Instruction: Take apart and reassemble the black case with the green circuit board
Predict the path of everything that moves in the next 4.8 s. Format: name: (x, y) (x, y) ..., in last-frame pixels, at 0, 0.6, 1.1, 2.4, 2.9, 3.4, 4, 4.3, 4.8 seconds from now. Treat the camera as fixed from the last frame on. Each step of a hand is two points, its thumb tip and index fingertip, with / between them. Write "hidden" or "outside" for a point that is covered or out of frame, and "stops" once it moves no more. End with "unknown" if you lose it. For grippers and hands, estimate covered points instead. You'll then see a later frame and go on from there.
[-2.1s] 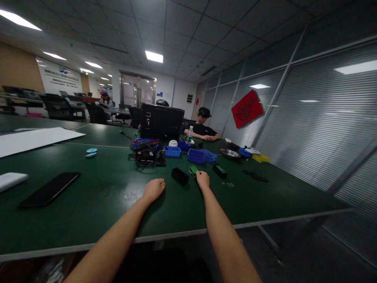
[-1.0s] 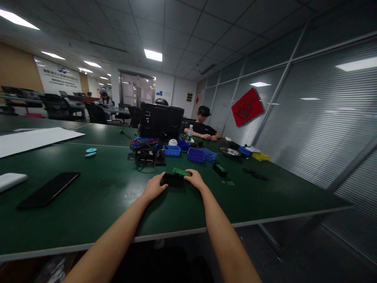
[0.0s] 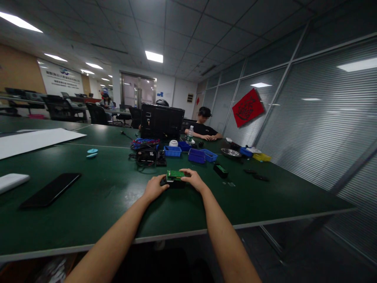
black plastic case: (174, 183) (173, 182) (195, 173) (182, 173) (167, 176) (162, 175) (156, 174) (139, 174) (94, 175)
green circuit board: (175, 175) (173, 179) (195, 170) hidden hidden hidden hidden hidden hidden
left hand: (167, 186)/(166, 175) (166, 186)/(164, 172) (164, 184)/(162, 171) (164, 183)/(163, 172) (166, 179)/(161, 170) (165, 184)/(166, 180) (160, 183)/(161, 178) (143, 181)/(144, 176) (103, 175)/(94, 167)
right hand: (182, 179)/(180, 171) (181, 179)/(180, 170) (197, 170)/(200, 172) (180, 174)/(186, 170) (175, 172)/(173, 177) (173, 177)/(171, 178) stops

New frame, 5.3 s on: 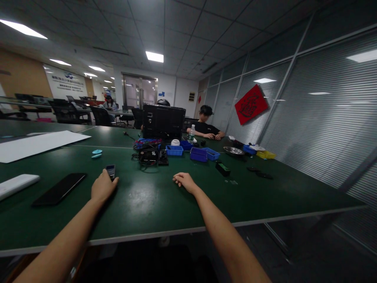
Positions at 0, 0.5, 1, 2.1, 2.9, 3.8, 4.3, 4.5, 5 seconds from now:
black plastic case: (110, 174) (159, 174) (172, 173) (197, 170) (180, 174) (178, 178) stops
left hand: (118, 177)/(107, 172) (161, 183)/(156, 170) (160, 182)/(164, 173) (158, 182)/(159, 176) stops
right hand: (175, 178)/(174, 178) (176, 179)/(174, 178) (173, 178)/(178, 169) (195, 173)/(203, 171) (181, 178)/(185, 171) (187, 170)/(187, 174) (197, 173)/(201, 170) (200, 170)/(204, 171) (202, 168)/(202, 172)

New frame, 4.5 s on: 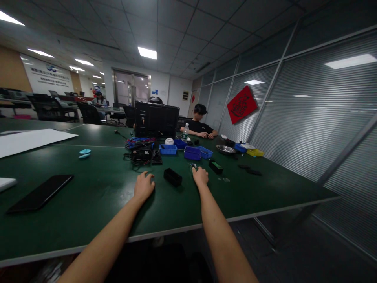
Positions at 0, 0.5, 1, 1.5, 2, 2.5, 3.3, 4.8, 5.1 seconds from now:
black plastic case: (173, 177) (173, 177) (173, 177) (173, 177) (171, 178) (170, 178) (166, 180) (178, 171) (180, 172)
green circuit board: (194, 167) (189, 170) (179, 163) (173, 170) (173, 171) (171, 172) (166, 177) hidden hidden
left hand: (153, 182)/(153, 177) (153, 182)/(153, 177) (153, 182)/(153, 177) (153, 182)/(154, 177) (153, 182)/(154, 177) (155, 181)/(155, 171) (159, 183)/(154, 165) (158, 182)/(155, 168) (158, 182)/(155, 169)
right hand: (194, 168)/(197, 169) (195, 167)/(196, 170) (184, 165)/(186, 166) (174, 172)/(179, 172) (173, 174)/(178, 173) (170, 177)/(173, 174) (170, 182)/(171, 176) (174, 176)/(180, 169) (182, 171)/(184, 170)

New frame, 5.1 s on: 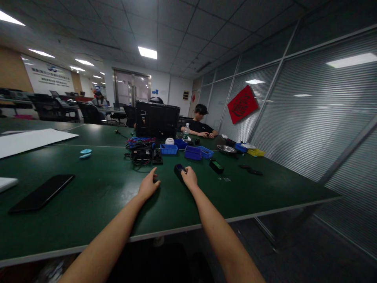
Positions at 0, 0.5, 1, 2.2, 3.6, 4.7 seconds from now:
black plastic case: (180, 172) (167, 172) (157, 174) (100, 172) (196, 169) (193, 161)
left hand: (159, 182)/(156, 168) (164, 178)/(158, 166) (156, 180)/(151, 174) (106, 176)/(96, 175) (159, 182)/(160, 178) (159, 182)/(160, 179)
right hand: (183, 171)/(185, 170) (172, 177)/(170, 175) (179, 174)/(176, 173) (178, 175)/(176, 175) (194, 172)/(200, 170) (192, 165)/(195, 163)

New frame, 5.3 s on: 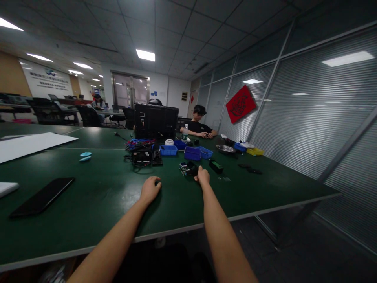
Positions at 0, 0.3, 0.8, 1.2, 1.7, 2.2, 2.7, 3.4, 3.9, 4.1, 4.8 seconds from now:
black plastic case: (193, 169) (193, 167) (194, 168) (194, 168) (194, 168) (194, 168) (194, 168) (172, 179) (172, 179) (173, 179) (184, 171)
green circuit board: (184, 169) (184, 169) (181, 168) (182, 169) (181, 169) (183, 169) (197, 161) (172, 172) (172, 175) (173, 174) (184, 169)
left hand: (159, 183)/(160, 180) (160, 183)/(160, 180) (159, 183)/(160, 180) (159, 183)/(160, 180) (159, 183)/(160, 180) (159, 183)/(160, 180) (159, 183)/(160, 180) (163, 183)/(157, 171) (162, 185)/(160, 173) stops
right hand: (201, 166)/(197, 173) (195, 165)/(197, 167) (181, 174)/(184, 171) (181, 173)/(185, 168) (186, 170)/(187, 171) (183, 174)/(188, 171) (197, 165)/(202, 162) (177, 176)/(176, 169) (175, 179)/(175, 170) (176, 179)/(177, 172) (187, 172)/(189, 169)

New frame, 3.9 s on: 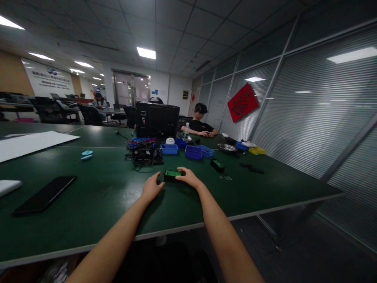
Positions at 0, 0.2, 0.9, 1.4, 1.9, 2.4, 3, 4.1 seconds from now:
black plastic case: (173, 178) (174, 178) (185, 170) (184, 170) (177, 171) (160, 175) (141, 173) (107, 173)
green circuit board: (173, 174) (174, 173) (185, 168) hidden hidden hidden hidden hidden
left hand: (163, 183)/(161, 172) (163, 183)/(160, 173) (162, 183)/(161, 173) (162, 183)/(161, 174) (162, 183)/(161, 175) (165, 180)/(160, 170) (142, 179)/(142, 170) (115, 177)/(111, 169)
right hand: (176, 178)/(176, 169) (177, 177)/(178, 171) (188, 171)/(190, 168) (184, 173)/(189, 169) (176, 173)/(180, 169) (167, 175)/(164, 173) (175, 173)/(173, 174) (174, 175)/(172, 174)

